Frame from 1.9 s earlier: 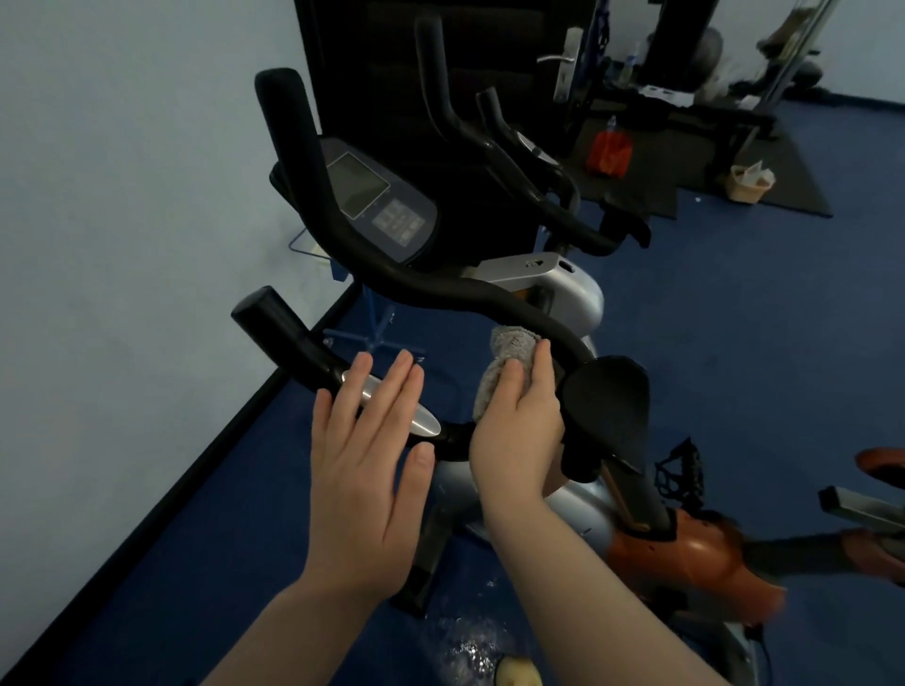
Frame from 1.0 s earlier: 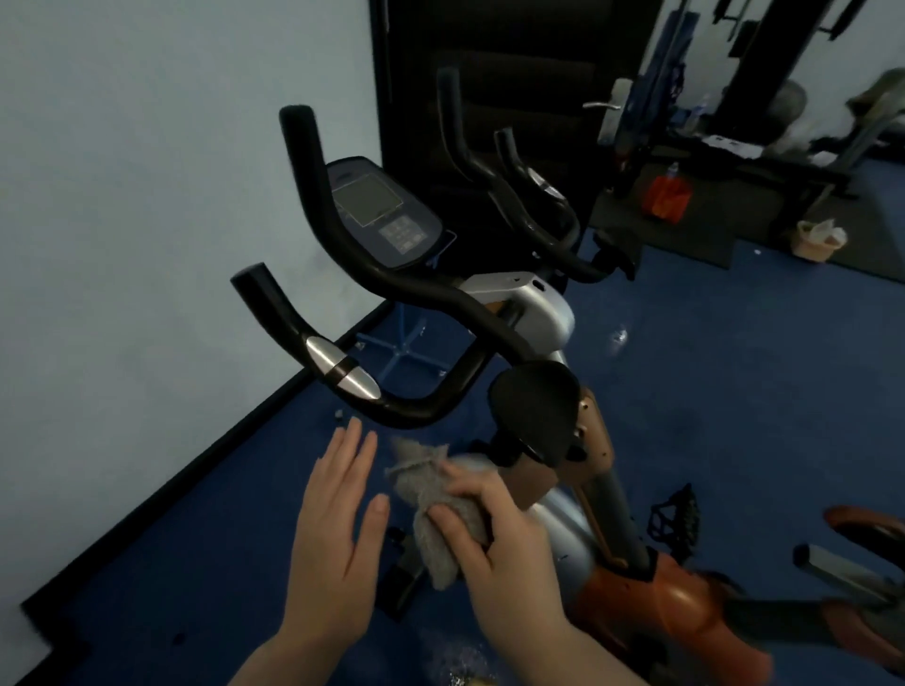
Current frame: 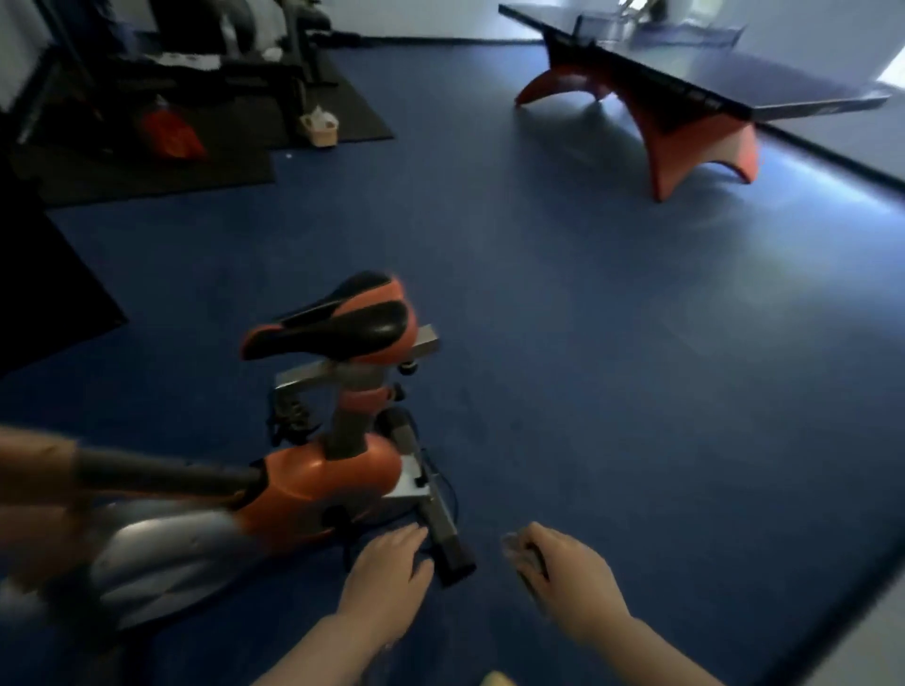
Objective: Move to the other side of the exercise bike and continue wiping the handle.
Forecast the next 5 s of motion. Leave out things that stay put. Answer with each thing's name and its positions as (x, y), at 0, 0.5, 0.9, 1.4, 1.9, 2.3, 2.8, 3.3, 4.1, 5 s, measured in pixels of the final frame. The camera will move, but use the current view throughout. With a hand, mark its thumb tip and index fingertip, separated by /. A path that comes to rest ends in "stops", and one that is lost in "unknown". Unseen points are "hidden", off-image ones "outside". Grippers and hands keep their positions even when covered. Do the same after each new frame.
gray rag: (523, 560) (626, 433) (595, 336) (550, 253) (462, 223) (396, 200) (322, 190) (216, 211) outside outside
left hand: (432, 551)/(428, 515) (552, 421)/(542, 409) (550, 331)/(542, 329) (516, 267)/(506, 269) (443, 248)/(432, 253) (383, 221)/(376, 228) (327, 212)/(316, 224) (222, 243)/(211, 260) outside outside
right hand: (516, 547)/(526, 553) (625, 426)/(635, 433) (598, 331)/(593, 335) (547, 245)/(543, 250) (455, 215)/(452, 219) (389, 192)/(385, 198) (312, 185)/(311, 193) (204, 206)/(206, 213) outside outside

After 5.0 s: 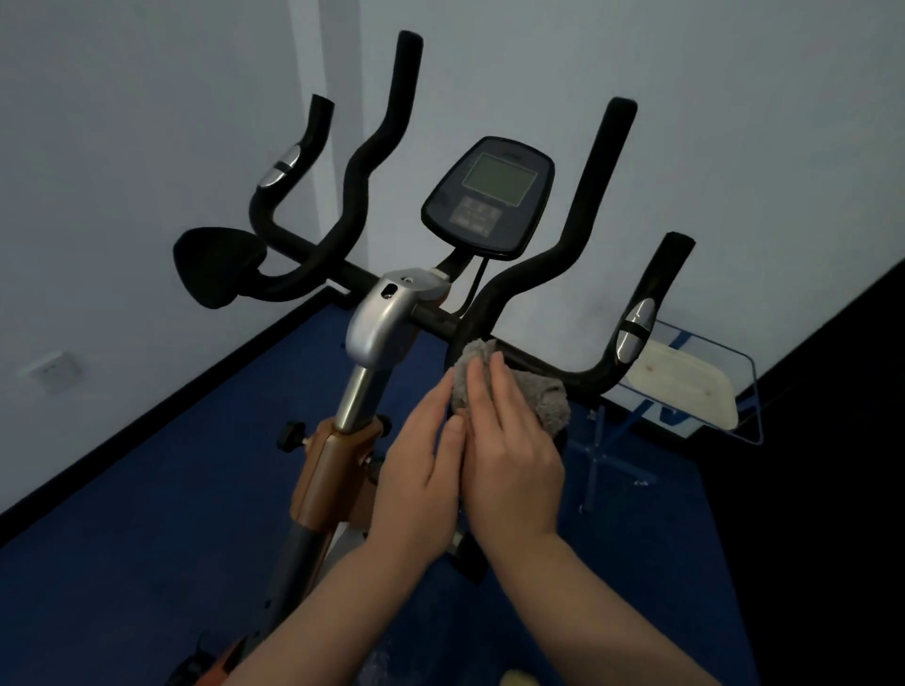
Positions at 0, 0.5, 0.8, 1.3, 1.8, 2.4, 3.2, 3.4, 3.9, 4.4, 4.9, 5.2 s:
gray rag: (512, 388) (509, 391) (519, 399) (500, 377) (541, 393) (553, 447) (500, 343) (496, 345) (536, 361) (615, 351) (650, 278) (657, 259)
left hand: (461, 414)/(461, 363) (450, 411)/(457, 368) (463, 399)/(467, 358) (468, 397)/(468, 356) (470, 406)/(466, 363) (469, 413)/(469, 364) (503, 389)/(471, 337) (499, 385)/(466, 334) (540, 368)/(519, 329) (612, 351)/(595, 310) (629, 353)/(608, 325) (623, 356)/(608, 325)
right hand: (469, 415)/(483, 363) (480, 453)/(473, 412) (504, 469)/(486, 443) (518, 407)/(505, 366) (551, 400)/(561, 359) (530, 470)/(577, 435) (494, 331)/(495, 334) (491, 337)/(495, 351) (546, 395)/(527, 352) (609, 375)/(586, 359) (652, 289)/(631, 273) (657, 256)/(641, 245)

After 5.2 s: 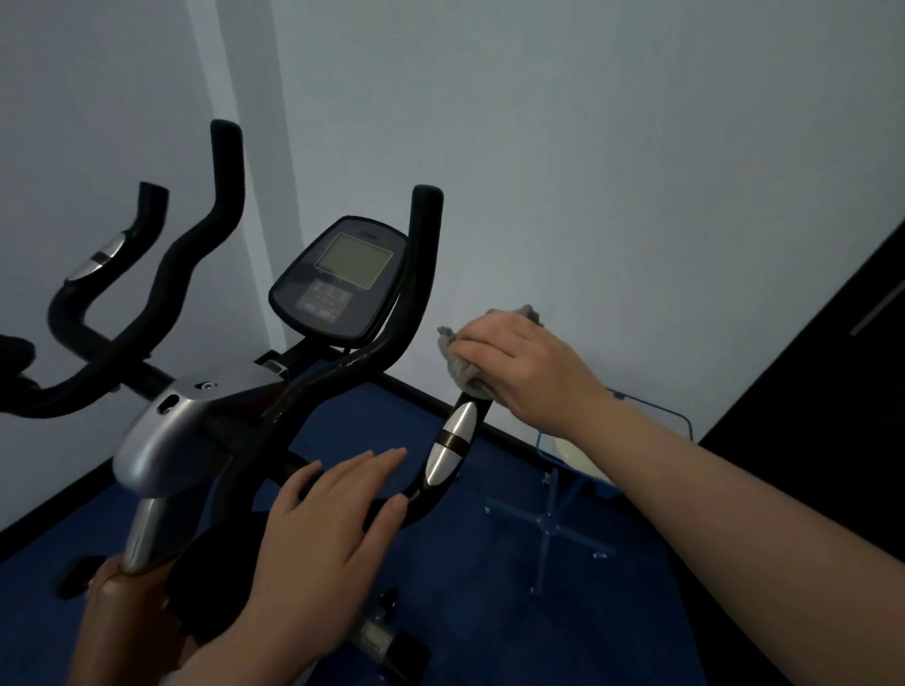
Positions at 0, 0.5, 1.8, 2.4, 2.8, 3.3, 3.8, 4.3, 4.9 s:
gray rag: (478, 356) (493, 318) (463, 435) (366, 487) (300, 473) (309, 446) (214, 498) (255, 454) (330, 390)
left hand: (397, 493)/(408, 441) (459, 494)/(469, 417) (380, 542)/(407, 491) (287, 564)/(293, 495) (264, 582)/(249, 502) (223, 557)/(158, 495) (214, 532)/(142, 478) (230, 478)/(188, 416) (261, 449)/(239, 395)
right hand: (475, 354)/(462, 339) (515, 315)/(492, 297) (453, 446)/(485, 410) (347, 532)/(342, 483) (301, 502)/(287, 454) (296, 442)/(276, 401) (211, 513)/(172, 505) (250, 471)/(217, 463) (349, 392)/(322, 367)

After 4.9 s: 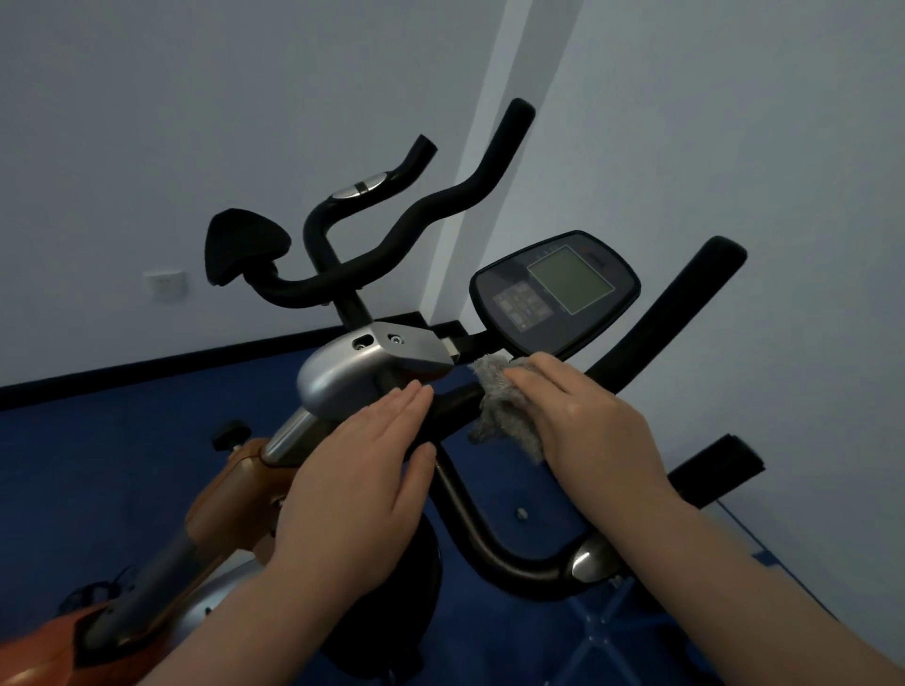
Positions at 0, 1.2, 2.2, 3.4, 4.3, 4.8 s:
gray rag: (505, 405) (477, 387) (574, 406) (699, 308) (729, 276) (668, 333)
left hand: (435, 439)/(436, 372) (445, 449)/(460, 382) (550, 417)/(558, 353) (626, 382)/(632, 348) (604, 408)/(622, 351) (570, 414)/(613, 372)
right hand: (522, 416)/(509, 378) (467, 423)/(455, 376) (603, 398)/(580, 366) (722, 287)/(713, 262) (741, 262)/(763, 251) (682, 325)/(673, 314)

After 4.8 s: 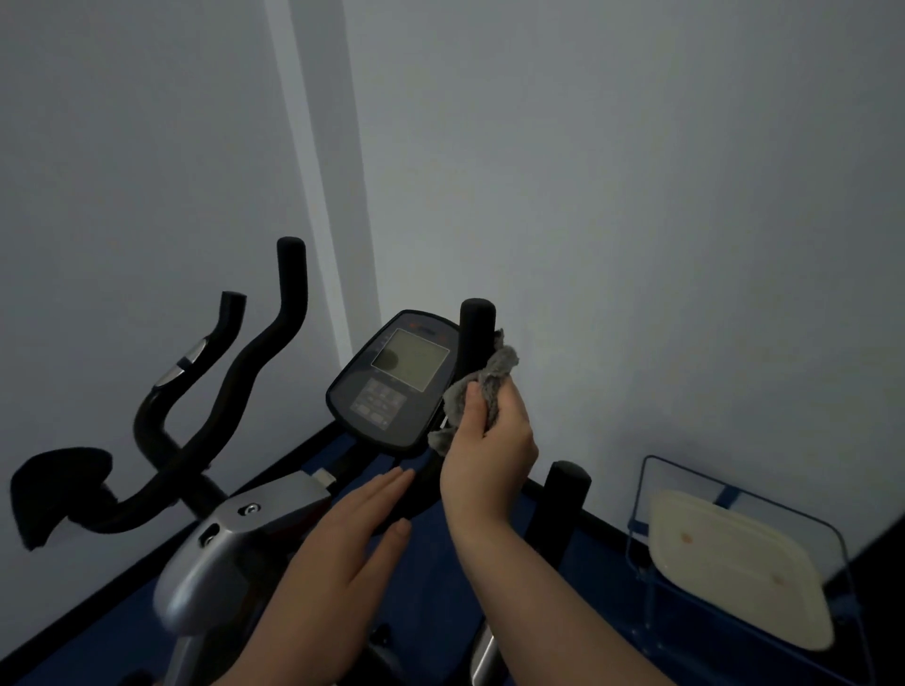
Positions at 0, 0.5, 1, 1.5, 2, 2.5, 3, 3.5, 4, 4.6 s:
gray rag: (477, 392) (463, 431) (423, 345) (475, 347) (375, 475) (338, 509) (239, 629) (233, 566) (247, 582) (225, 557)
left hand: (412, 520)/(427, 465) (378, 546)/(385, 478) (356, 571)/(359, 499) (348, 575)/(347, 495) (252, 653)/(250, 569) (232, 682)/(241, 606) outside/(218, 642) (199, 591)/(163, 543) (185, 598)/(163, 542) (174, 594)/(166, 548)
right hand: (481, 382)/(476, 371) (457, 440)/(463, 419) (432, 372)/(416, 324) (470, 406)/(458, 415) (380, 460)/(391, 470) (300, 532)/(300, 522) (264, 634)/(230, 631) (236, 572)/(227, 556) (241, 604)/(256, 584) (221, 562)/(225, 533)

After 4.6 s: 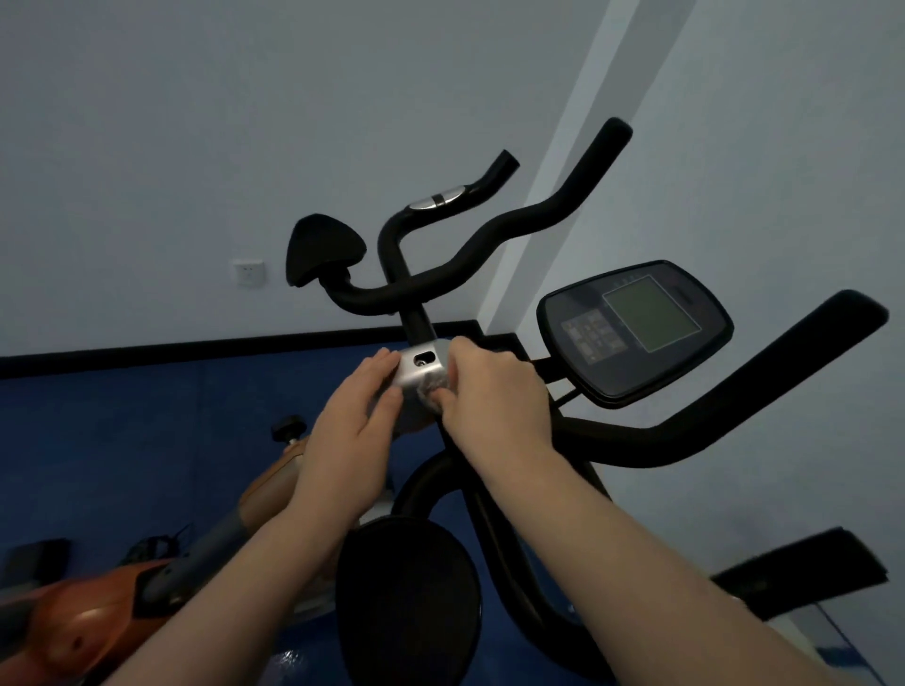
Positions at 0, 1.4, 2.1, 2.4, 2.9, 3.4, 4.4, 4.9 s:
gray rag: (436, 385) (428, 342) (449, 357) (476, 366) (644, 324) (612, 327) (690, 323) (621, 362)
left hand: (392, 387)/(396, 346) (367, 392)/(383, 346) (386, 372)/(413, 336) (443, 351)/(470, 323) (498, 349)/(518, 341) (481, 392)/(491, 379) (478, 399)/(491, 380) (482, 399)/(492, 381)
right hand: (431, 386)/(445, 365) (434, 327)/(433, 334) (463, 340)/(460, 356) (496, 345)/(486, 364) (611, 318)/(613, 300) (540, 352)/(553, 305) (619, 310)/(667, 284) (545, 376)/(594, 335)

